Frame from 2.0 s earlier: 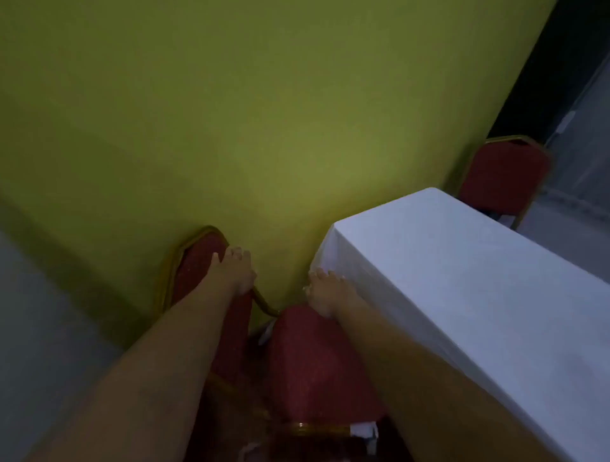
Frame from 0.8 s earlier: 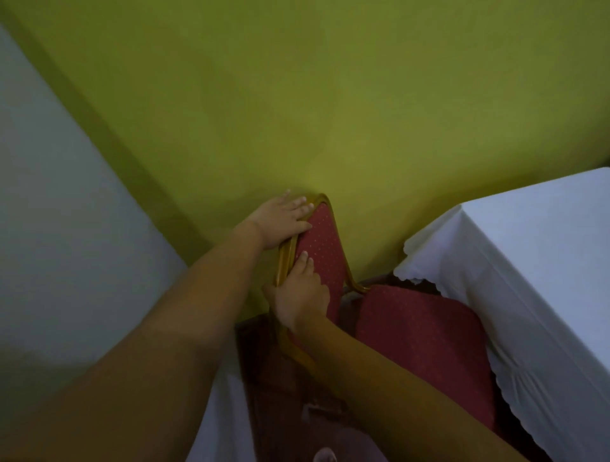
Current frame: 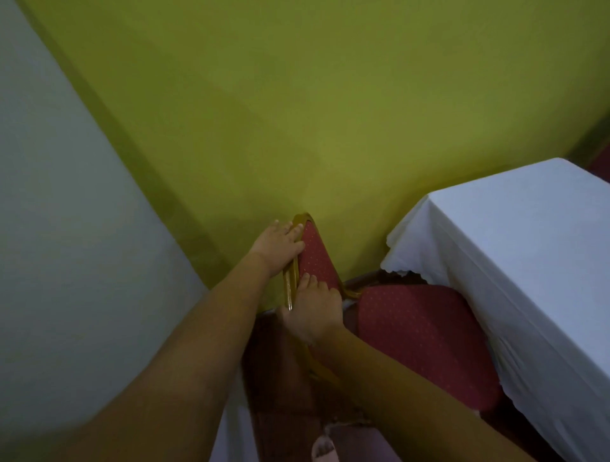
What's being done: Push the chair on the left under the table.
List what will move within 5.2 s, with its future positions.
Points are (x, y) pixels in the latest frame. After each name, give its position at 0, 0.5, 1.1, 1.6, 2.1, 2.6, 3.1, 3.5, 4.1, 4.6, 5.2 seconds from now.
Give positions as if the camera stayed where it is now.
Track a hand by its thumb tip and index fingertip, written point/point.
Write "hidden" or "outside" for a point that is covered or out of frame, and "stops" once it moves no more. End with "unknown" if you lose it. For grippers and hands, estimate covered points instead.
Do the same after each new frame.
red padded chair with gold frame: (362, 319) (443, 381) (462, 394) (471, 367) (471, 315) (472, 287) (484, 295) (520, 344) outside stops
left hand: (288, 248)/(303, 238) (350, 306)/(356, 286) (361, 321)/(371, 317) (387, 311)/(393, 301) (409, 285)/(413, 277) (433, 268)/(436, 259) (432, 266)/(439, 255) (453, 331)/(485, 306) outside outside unknown
right hand: (281, 302)/(309, 271) (365, 376)/(380, 327) (382, 387)/(399, 362) (420, 356)/(433, 332) (442, 322)/(452, 307) (459, 302)/(471, 287) (462, 302)/(474, 293) (518, 376)/(523, 354) outside unknown

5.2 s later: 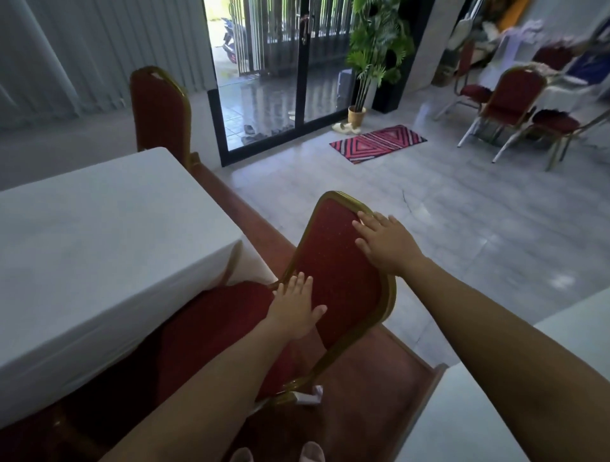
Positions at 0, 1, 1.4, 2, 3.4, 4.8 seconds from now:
red padded chair with gold frame: (286, 319) (305, 304) (277, 320) (237, 345) (138, 410) (105, 405)
left hand: (324, 301)/(308, 273) (393, 289)/(356, 248) (368, 321)/(333, 266) (302, 377)/(287, 307) outside/(102, 426) outside/(37, 409)
right hand: (357, 239)/(354, 219) (356, 217)/(341, 205) (334, 231)/(317, 232) (299, 266)/(283, 276) (167, 371)/(172, 386) (117, 368)/(127, 377)

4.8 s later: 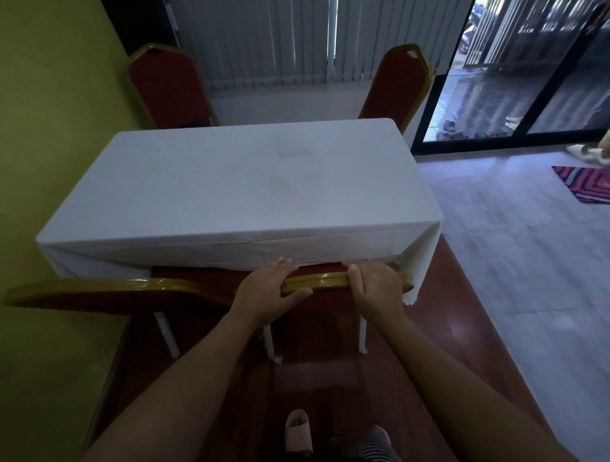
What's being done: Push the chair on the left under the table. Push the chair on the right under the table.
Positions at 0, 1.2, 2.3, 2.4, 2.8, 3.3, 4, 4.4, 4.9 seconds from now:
red padded chair with gold frame: (319, 286) outside stops
left hand: (310, 290)/(297, 262) (464, 211)/(450, 193) (517, 132)/(502, 126) (511, 125)/(496, 120) (481, 87)/(471, 81) (441, 61)/(432, 56) (384, 48)/(373, 47) (356, 49)/(345, 49) (322, 47)/(312, 50)
right hand: (357, 263)/(350, 275) (495, 224)/(495, 213) (542, 138)/(537, 137) (538, 133)/(533, 132) (499, 94)/(494, 94) (462, 71)/(459, 73) (399, 46)/(394, 49) (365, 46)/(360, 50) (326, 44)/(319, 49)

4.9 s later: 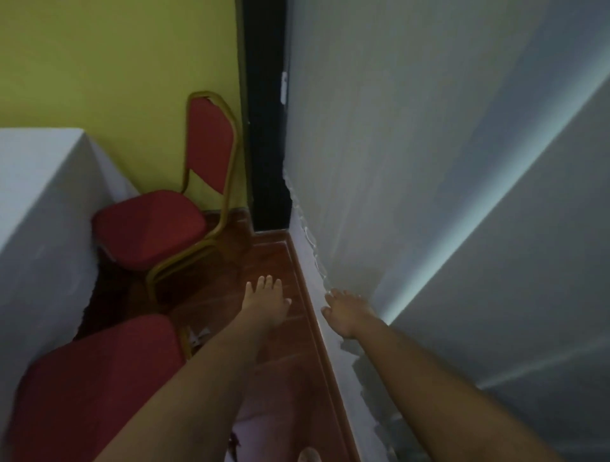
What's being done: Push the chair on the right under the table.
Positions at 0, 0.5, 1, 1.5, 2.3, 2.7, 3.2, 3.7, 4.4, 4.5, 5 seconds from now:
red padded chair with gold frame: (181, 205) (181, 205) (181, 205) (181, 205) (193, 186) (181, 190) (174, 195) (177, 199) (160, 219) (160, 217) (159, 224)
left hand: (288, 296)/(277, 276) (235, 242)/(219, 232) (212, 174)/(199, 167) (228, 138)/(209, 134) (242, 123)/(216, 116) (234, 132)/(209, 123) (221, 132)/(201, 121) (223, 139)/(206, 128) (204, 162)/(189, 162) (207, 154)/(192, 155) (201, 157)/(186, 163)
right hand: (323, 305)/(328, 295) (274, 233)/(275, 225) (251, 156)/(251, 150) (231, 101)/(225, 93) (207, 92)/(202, 87) (203, 95)/(194, 98) (197, 100)/(188, 107) (206, 105)/(194, 109) (193, 127)/(189, 140) (194, 127)/(191, 140) (188, 126)/(188, 141)

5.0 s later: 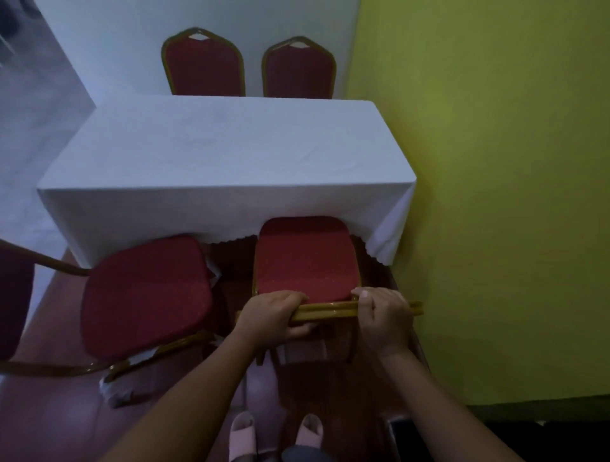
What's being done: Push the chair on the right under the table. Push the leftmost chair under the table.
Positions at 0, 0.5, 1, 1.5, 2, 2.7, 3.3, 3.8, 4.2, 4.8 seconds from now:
red padded chair with gold frame: (316, 286) (311, 282) (306, 283) (306, 259) (306, 256) (315, 250) (319, 253) stops
red padded chair with gold frame: (105, 307) (105, 307) (105, 307) (105, 307) (105, 307) (105, 307) (105, 307) (105, 307) (105, 307) (87, 304)
left hand: (312, 324)/(304, 301) (303, 309)/(289, 291) (307, 314)/(291, 293) (302, 269)/(284, 258) (301, 253)/(284, 245) (296, 258)/(285, 234) (202, 281)/(197, 253) (16, 304)/(5, 274) outside outside
right hand: (370, 288)/(356, 294) (356, 278)/(343, 285) (361, 281)/(346, 285) (350, 238)/(337, 251) (347, 224)/(336, 238) (353, 234)/(358, 225) (262, 257)/(284, 235) (97, 288)/(123, 264) outside/(28, 255) outside

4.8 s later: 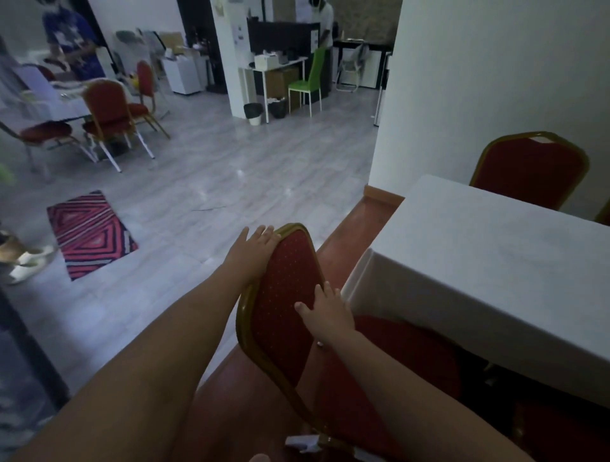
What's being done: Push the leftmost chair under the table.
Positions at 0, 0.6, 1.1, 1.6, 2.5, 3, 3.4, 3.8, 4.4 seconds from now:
red padded chair with gold frame: (324, 343) (341, 353) (339, 356) (364, 365) (364, 362) (376, 374) (392, 385) (398, 387) (418, 375)
left hand: (265, 252)/(279, 228) (271, 245)/(286, 233) (254, 277)/(263, 259) (271, 310)/(282, 284) (258, 337)/(278, 308) (271, 344)/(277, 321) (302, 376)/(316, 344) (323, 378)/(323, 351) (371, 388)/(370, 356)
right hand: (297, 301)/(319, 283) (239, 275)/(281, 270) (227, 307)/(253, 299) (251, 356)/(277, 332) (254, 342)/(279, 348) (303, 372)/(295, 391) (357, 402)/(352, 414) (380, 416)/(369, 415) (452, 416)/(429, 417)

